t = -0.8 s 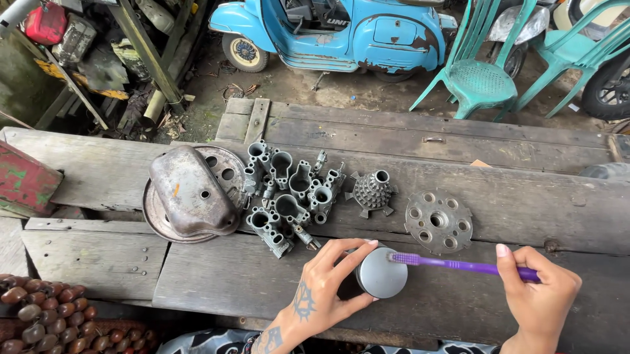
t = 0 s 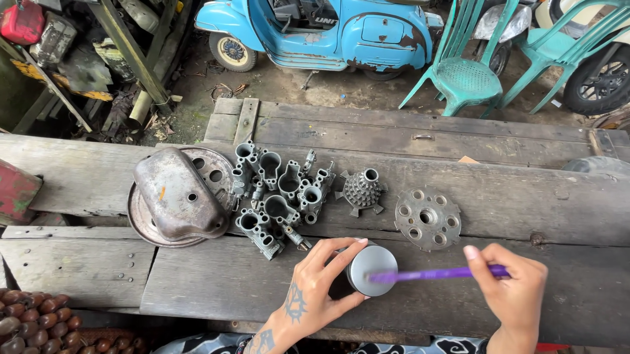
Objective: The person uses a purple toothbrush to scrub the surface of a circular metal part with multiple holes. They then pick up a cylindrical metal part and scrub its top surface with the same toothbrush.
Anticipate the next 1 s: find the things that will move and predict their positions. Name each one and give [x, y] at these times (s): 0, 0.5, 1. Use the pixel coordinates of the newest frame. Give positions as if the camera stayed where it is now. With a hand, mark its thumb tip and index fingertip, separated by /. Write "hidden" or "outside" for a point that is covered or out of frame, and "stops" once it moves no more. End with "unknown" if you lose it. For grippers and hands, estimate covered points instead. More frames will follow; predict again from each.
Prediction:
purple toothbrush: [438, 274] [471, 252] outside
cylindrical metal piston: [368, 271] [364, 272] [375, 312]
left hand: [370, 286]/[363, 243] [378, 300]/[358, 248] [371, 343]/[380, 283]
right hand: [472, 247]/[485, 274] [478, 264]/[497, 262] outside

